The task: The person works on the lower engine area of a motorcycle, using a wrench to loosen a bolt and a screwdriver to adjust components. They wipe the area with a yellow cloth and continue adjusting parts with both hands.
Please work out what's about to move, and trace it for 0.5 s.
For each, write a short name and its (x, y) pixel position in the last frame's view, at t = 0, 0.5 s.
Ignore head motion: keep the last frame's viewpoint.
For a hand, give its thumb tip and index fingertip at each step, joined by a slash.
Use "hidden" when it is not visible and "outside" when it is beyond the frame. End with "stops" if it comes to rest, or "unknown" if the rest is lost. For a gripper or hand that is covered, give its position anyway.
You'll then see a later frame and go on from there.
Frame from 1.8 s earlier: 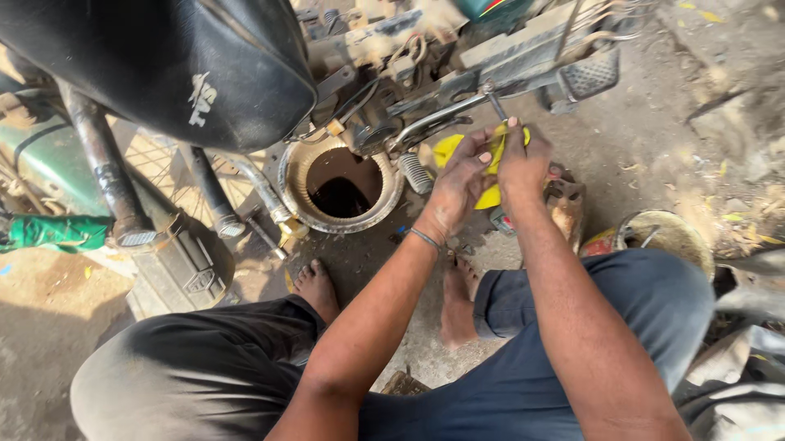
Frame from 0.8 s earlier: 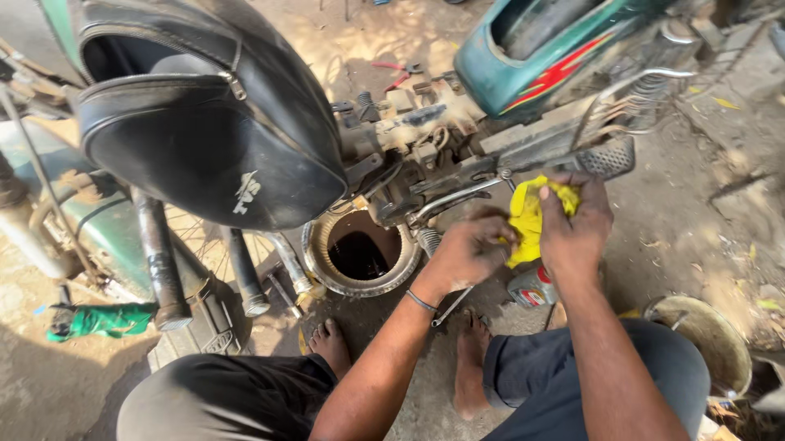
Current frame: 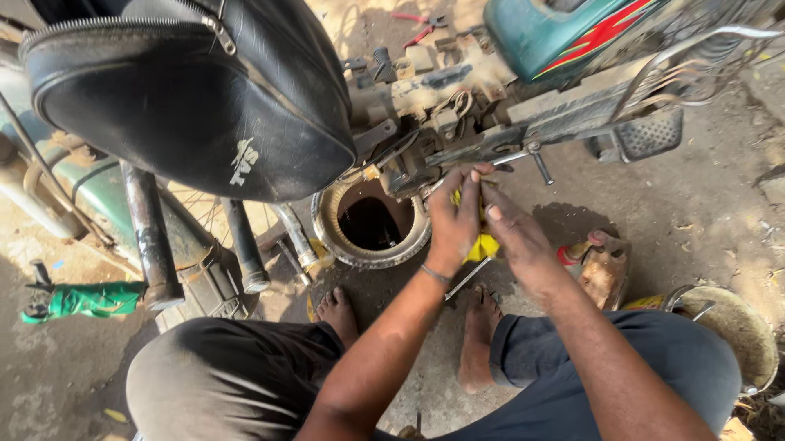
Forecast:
right hand: (500, 201)/(476, 181) (547, 203)/(540, 198)

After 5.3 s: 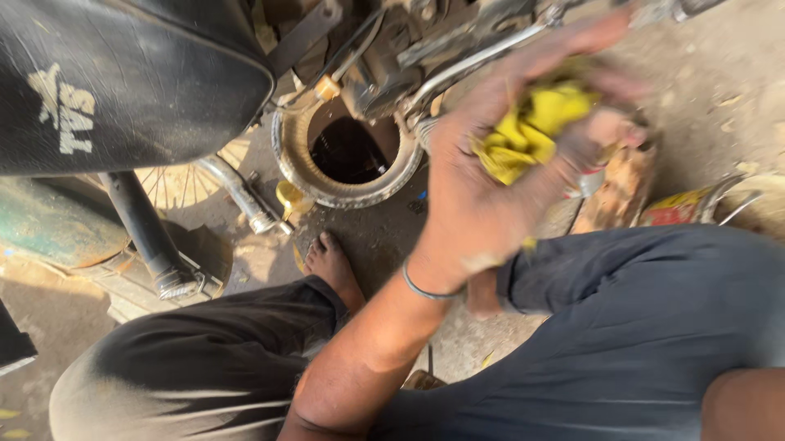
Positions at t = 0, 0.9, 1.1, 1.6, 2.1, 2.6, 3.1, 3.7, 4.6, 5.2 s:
yellow cloth: (530, 126) outside (510, 65) (416, 30) (360, 123) (569, 145) (741, 240) (647, 229) (539, 216) (515, 266)
red screwdriver handle: hidden hidden hidden hidden hidden hidden outside (629, 180) (561, 149) (571, 212)
screwdriver shaft: hidden hidden hidden hidden hidden hidden outside outside (693, 170) (617, 208)
left hand: (612, 151)/(638, 71) (570, 140)/(589, 71) (489, 153)/(511, 127) (428, 95)/(434, 55) (353, 91)/(328, 77) (569, 164)/(579, 128) (745, 271)/outside (610, 204)/(615, 166) (598, 187)/(597, 136) (596, 256)/(583, 227)
right hand: (627, 73)/outside outside (513, 47)/(530, 29) (395, 93)/(363, 47) (761, 239)/(783, 232) (753, 226)/(770, 236) outside outside (754, 211)/(719, 168) (659, 227)/(672, 216)

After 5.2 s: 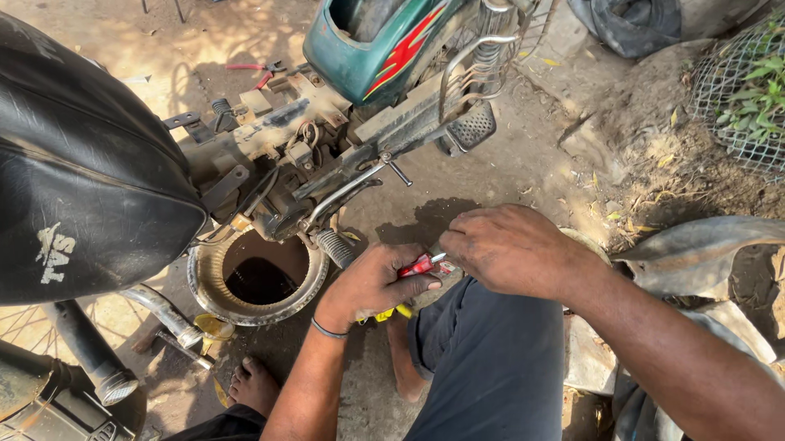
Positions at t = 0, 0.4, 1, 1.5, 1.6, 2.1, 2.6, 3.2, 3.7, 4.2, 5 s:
yellow cloth: (394, 311) (389, 325) (382, 288) (403, 282) (402, 291) (397, 265) (382, 256) (299, 251) (290, 262) (293, 264) (277, 269)
red screwdriver handle: (416, 266) (425, 279) (393, 229) (402, 229) (403, 232) (387, 231) (365, 211) (344, 222) (315, 232) (296, 226) (297, 210)
screwdriver shaft: (439, 257) (443, 272) (434, 182) (423, 192) (417, 197) (386, 152) (339, 157) (303, 207) (281, 210) (274, 204) (285, 194)
left hand: (437, 289)/(427, 275) (444, 295)/(434, 285) (409, 238)/(415, 238) (418, 231)/(424, 240) (414, 227)/(426, 242) (378, 199)/(397, 220) (344, 194)/(363, 192) (275, 231)/(260, 216) (279, 228)/(255, 209) (280, 232)/(254, 209) (270, 239)/(252, 216)
right hand: (463, 262)/(468, 255) (460, 272)/(452, 262) (478, 113)/(453, 122) (439, 132)/(425, 169) (433, 138)/(422, 177) (378, 166)/(371, 184) (365, 219)/(360, 191) (340, 222)/(328, 210) (308, 237)/(297, 214) (299, 239)/(293, 216) (310, 246)/(304, 220)

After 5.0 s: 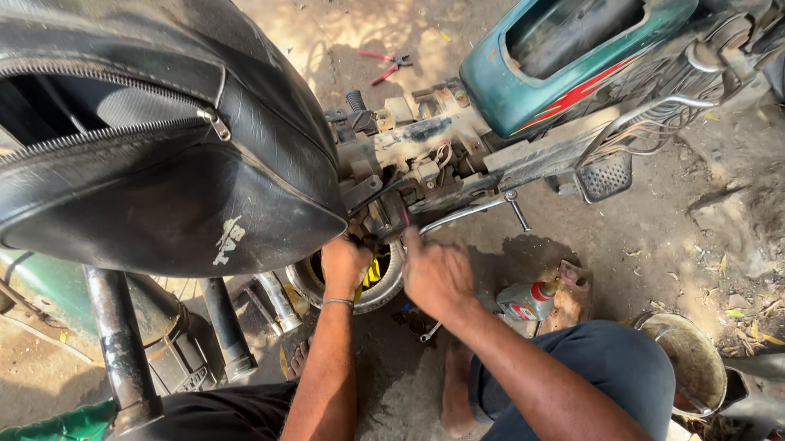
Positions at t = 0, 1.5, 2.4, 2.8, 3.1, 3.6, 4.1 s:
red screwdriver handle: (410, 228) (425, 245) (457, 215) (464, 206) (468, 204) (474, 211) (451, 249)
screwdriver shaft: (404, 209) (405, 220) (412, 209) (428, 194) (432, 195) (442, 202) (432, 210)
right hand: (413, 267)/(414, 239) (421, 247)/(423, 233) (430, 213)/(432, 202) (439, 206)/(442, 194) (443, 205)/(445, 196) (445, 214)/(443, 203) (436, 237)/(431, 219)

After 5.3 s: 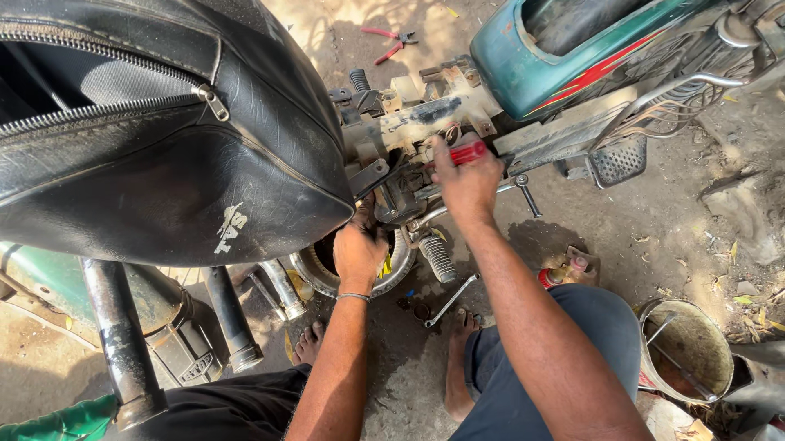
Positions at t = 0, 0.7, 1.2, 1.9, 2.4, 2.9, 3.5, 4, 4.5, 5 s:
yellow cloth: (385, 263) (386, 261) (386, 260) (383, 260) (382, 262) (381, 262) (381, 262) (424, 241) (413, 203) (403, 200)
red screwdriver handle: (464, 153) (451, 167) (454, 172) (485, 163) (467, 165) (474, 161) (456, 178) (477, 194) (570, 166) (626, 166)
screwdriver shaft: (426, 167) (421, 186) (418, 185) (425, 186) (417, 194) (424, 191) (408, 186) (431, 215) (483, 178) (518, 176)
left hand: (379, 230)/(370, 195) (379, 226)/(371, 205) (378, 225)/(369, 222) (377, 225)/(370, 205) (375, 228)/(368, 200) (374, 228)/(368, 197) (375, 228)/(368, 196) (409, 202)/(410, 206) (395, 222)/(386, 200) (387, 211)/(382, 188)
right hand: (433, 142)/(444, 160) (422, 156)/(431, 167) (427, 162)/(436, 173) (453, 162)/(459, 164) (437, 170)/(442, 168) (440, 171)/(447, 168) (426, 180)/(431, 174) (442, 199)/(444, 198) (539, 154)/(535, 154) (583, 153)/(581, 152)

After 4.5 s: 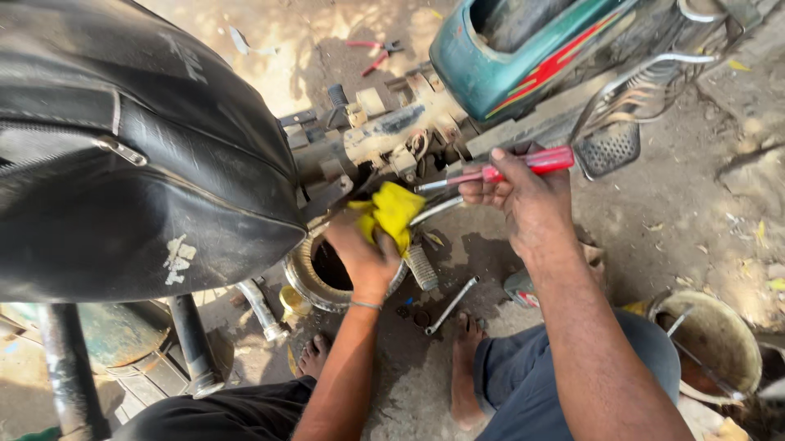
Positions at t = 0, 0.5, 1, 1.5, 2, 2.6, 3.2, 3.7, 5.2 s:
yellow cloth: (391, 212) (383, 210) (391, 205) (398, 203) (396, 209) (397, 209) (399, 206) (356, 220) (412, 203)
red screwdriver handle: (534, 163) (575, 160) (576, 161) (581, 154) (587, 162) (581, 164) (592, 165) (615, 162) (541, 183)
screwdriver shaft: (448, 183) (468, 180) (467, 185) (473, 176) (479, 183) (476, 183) (487, 182) (504, 179) (477, 210)
left hand: (375, 233)/(363, 212) (368, 222)/(360, 200) (408, 243)/(375, 195) (414, 243)/(381, 178) (413, 248)/(384, 183) (410, 249)/(383, 184) (400, 231)/(381, 179) (352, 247)/(341, 219) (411, 226)/(404, 203)
right hand: (499, 153)/(498, 153) (529, 151)/(531, 150) (530, 151)/(531, 153) (531, 142)/(536, 143) (538, 148)/(542, 151) (535, 147)/(541, 150) (547, 148)/(551, 147) (569, 147)/(574, 147) (492, 179)/(503, 184)

